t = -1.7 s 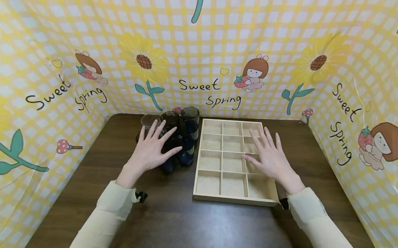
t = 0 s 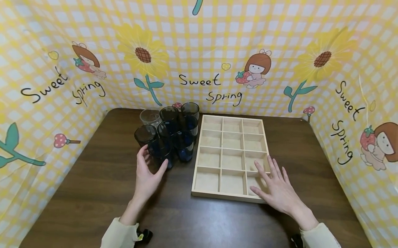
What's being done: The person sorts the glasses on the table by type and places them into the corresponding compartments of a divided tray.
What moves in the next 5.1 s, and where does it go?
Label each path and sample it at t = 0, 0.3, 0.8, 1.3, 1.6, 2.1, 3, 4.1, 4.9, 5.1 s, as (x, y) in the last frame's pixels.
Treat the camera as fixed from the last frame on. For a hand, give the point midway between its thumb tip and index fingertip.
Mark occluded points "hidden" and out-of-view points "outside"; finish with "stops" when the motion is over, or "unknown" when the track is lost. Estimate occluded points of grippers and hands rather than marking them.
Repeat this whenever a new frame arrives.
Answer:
dark blue-grey glass tumbler: (162, 154) (161, 153) (161, 153) (163, 156) (166, 153) (185, 149) (211, 117) (219, 113) (218, 116) (218, 117)
left hand: (152, 152) (157, 152) (159, 150) (161, 154) (165, 152) (183, 147) (207, 113) (213, 109) (211, 112) (211, 114)

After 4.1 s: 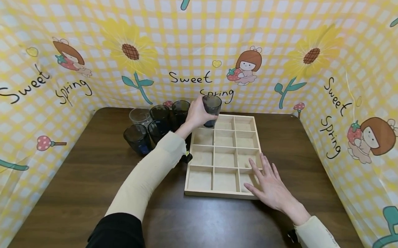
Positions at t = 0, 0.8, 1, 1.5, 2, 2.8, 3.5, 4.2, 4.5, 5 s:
left hand: (205, 107) (202, 111) (202, 112) (201, 114) (203, 114) (139, 125) (132, 135) (133, 134) (127, 133) (129, 127)

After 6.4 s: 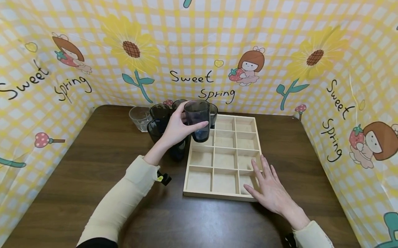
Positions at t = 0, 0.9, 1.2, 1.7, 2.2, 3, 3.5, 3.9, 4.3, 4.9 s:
dark blue-grey glass tumbler: (198, 121) (208, 127) (207, 128) (206, 130) (206, 131) (202, 131) stops
left hand: (194, 112) (203, 121) (202, 123) (201, 127) (198, 129) (196, 128) (191, 130) (160, 139) (158, 145) (167, 147)

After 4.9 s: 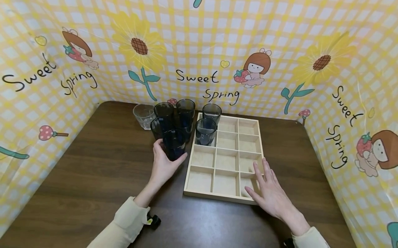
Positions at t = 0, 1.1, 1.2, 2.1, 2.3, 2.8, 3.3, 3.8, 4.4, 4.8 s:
dark blue-grey glass tumbler: (174, 144) (174, 144) (175, 144) (188, 144) (195, 144) (200, 145) (203, 148) stops
left hand: (169, 145) (172, 143) (172, 143) (183, 138) (190, 138) (195, 141) (198, 146) (199, 148) stops

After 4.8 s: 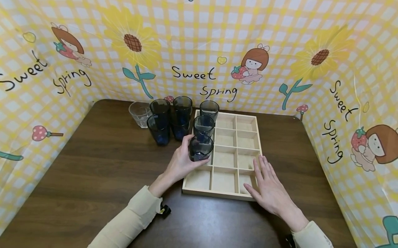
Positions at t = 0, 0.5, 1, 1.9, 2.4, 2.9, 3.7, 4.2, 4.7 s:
dark blue-grey glass tumbler: (159, 130) (159, 130) (159, 130) (158, 129) (158, 129) (159, 128) (159, 129) (159, 133) (162, 138)
left hand: (195, 147) (191, 147) (151, 135) (152, 128) (153, 127) (155, 126) (156, 126) (157, 128) (158, 131)

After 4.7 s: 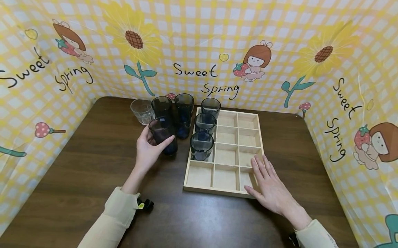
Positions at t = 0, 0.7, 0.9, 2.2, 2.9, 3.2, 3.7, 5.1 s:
dark blue-grey glass tumbler: (164, 136) (175, 148) (183, 154) (197, 166) stops
left hand: (159, 128) (172, 142) (179, 149) (192, 165) (195, 168) (193, 168) (187, 163) (169, 123)

